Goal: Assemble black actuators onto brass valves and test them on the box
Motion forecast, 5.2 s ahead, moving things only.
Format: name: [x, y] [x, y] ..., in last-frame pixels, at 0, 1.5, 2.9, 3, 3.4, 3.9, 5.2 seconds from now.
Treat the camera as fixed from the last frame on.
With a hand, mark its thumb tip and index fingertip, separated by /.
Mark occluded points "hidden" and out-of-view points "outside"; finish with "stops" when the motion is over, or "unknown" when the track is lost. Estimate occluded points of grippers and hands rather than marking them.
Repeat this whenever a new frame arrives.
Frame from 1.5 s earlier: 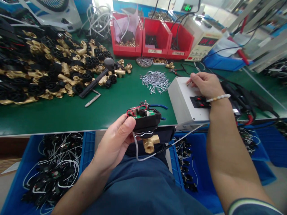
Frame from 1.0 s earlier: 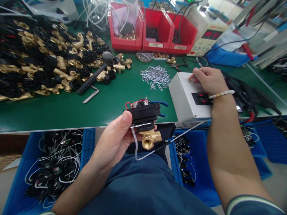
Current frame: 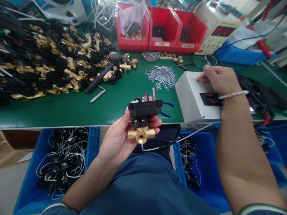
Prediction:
black actuator assembled with brass valve: [144, 116] [127, 124] [120, 124] [120, 125] [123, 124] [129, 124] [151, 119]
left hand: [130, 110]/[149, 111] [128, 111]/[145, 115] [130, 117]/[141, 114] [129, 116]/[141, 114] [130, 116]/[138, 115] [132, 111]/[148, 115] [151, 117]/[144, 106]
right hand: [201, 66]/[198, 79] [195, 71]/[196, 77] [196, 76]/[196, 75] [196, 77]/[195, 75] [189, 74]/[194, 77] [195, 76]/[194, 75] [197, 75]/[198, 76]

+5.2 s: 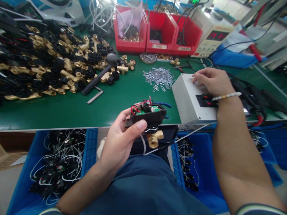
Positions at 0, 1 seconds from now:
left hand: [147, 118]/[141, 108] [137, 110]/[144, 112]

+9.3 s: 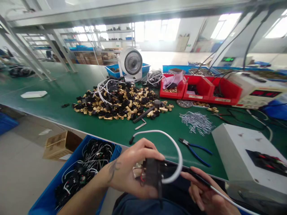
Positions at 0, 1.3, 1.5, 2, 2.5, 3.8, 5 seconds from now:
black actuator with exposed circuit board: [152, 173] [166, 134] [166, 134] [166, 134] [166, 134] [171, 148] [182, 154]
white test cable with black connector: [200, 180] [251, 200] [262, 204] [271, 210] [264, 210] [213, 201] [213, 201]
left hand: [158, 199]/[166, 160] [238, 193]/[251, 205] [234, 203]/[235, 202] [211, 192]/[209, 192] [207, 196]/[214, 194] [177, 157]/[169, 137] [190, 174]/[177, 140]

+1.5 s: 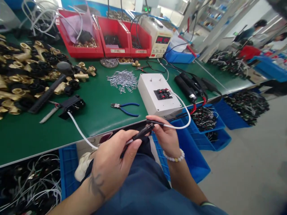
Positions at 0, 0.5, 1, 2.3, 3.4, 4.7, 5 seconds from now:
black actuator with exposed circuit board: [72, 106] [72, 106] [72, 106] [88, 120] [77, 126] [73, 124] [73, 124]
brass valve with black round collar: hidden hidden hidden hidden hidden outside [59, 140]
white test cable with black connector: [156, 123] [152, 128] [150, 130] [131, 143] stops
left hand: [139, 137]/[141, 134] [122, 142]/[124, 140] [124, 144]/[125, 141] [101, 124]/[86, 108] [98, 140]/[77, 108] outside [62, 145]/[51, 132]
right hand: [151, 125]/[144, 119] [156, 126]/[148, 125] [153, 128]/[145, 128] [149, 71]/[150, 78] [140, 71]/[135, 78] [100, 126]/[102, 115] [82, 142]/[77, 139]

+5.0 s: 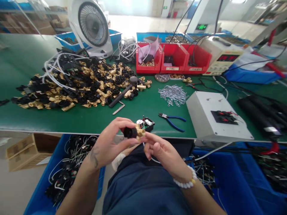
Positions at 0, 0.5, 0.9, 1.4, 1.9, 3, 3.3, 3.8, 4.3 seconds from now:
brass valve with black round collar: [134, 133] [173, 138] [182, 142] [178, 138] [157, 132] [155, 136] [154, 137] [155, 138] [154, 144]
blue-handled cutting pliers: [172, 120] [172, 120] [172, 120] [172, 120] [172, 120] [224, 151] [218, 172] [193, 160] [183, 153]
left hand: [134, 137]/[131, 126] [149, 131]/[145, 119] [146, 129]/[146, 119] [148, 129]/[146, 118] [161, 133]/[162, 127] [162, 142]/[160, 130] [163, 144]/[161, 127] [168, 147]/[160, 127] [165, 150]/[163, 136]
right hand: [154, 141]/[139, 136] [175, 150]/[164, 129] [184, 154]/[171, 131] [182, 151]/[178, 133] [169, 127]/[173, 118] [221, 154]/[208, 136] [193, 154]/[181, 141] [173, 151]/[172, 175] [170, 145]/[165, 170]

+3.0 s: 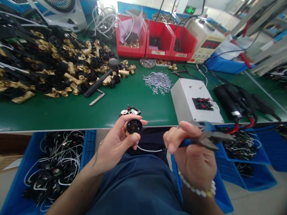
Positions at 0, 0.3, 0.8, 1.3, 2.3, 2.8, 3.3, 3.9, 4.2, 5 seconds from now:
brass valve with black round collar: [134, 127] [133, 127] [134, 128] [132, 135] [126, 140] [128, 140] [131, 131] [130, 133] [128, 138] [126, 142]
blue-handled cutting pliers: [202, 137] [194, 158] [172, 147] [162, 142] [157, 142] [156, 140] [158, 139] [158, 141] [156, 143] [153, 142]
left hand: [142, 132]/[141, 119] [142, 134]/[141, 116] [147, 137]/[140, 116] [145, 140]/[142, 126] [138, 141]/[137, 135] [142, 140]/[137, 134] [137, 139]/[140, 122] [148, 146]/[140, 120] [149, 148]/[138, 129] [150, 152]/[135, 135]
right hand: [199, 140]/[188, 122] [172, 142]/[161, 129] [152, 141]/[152, 164] [149, 134]/[144, 161] [142, 136]/[140, 163] [142, 132]/[140, 160] [154, 127]/[144, 157] [147, 133]/[144, 164] [143, 135]/[142, 167] [142, 137]/[144, 171]

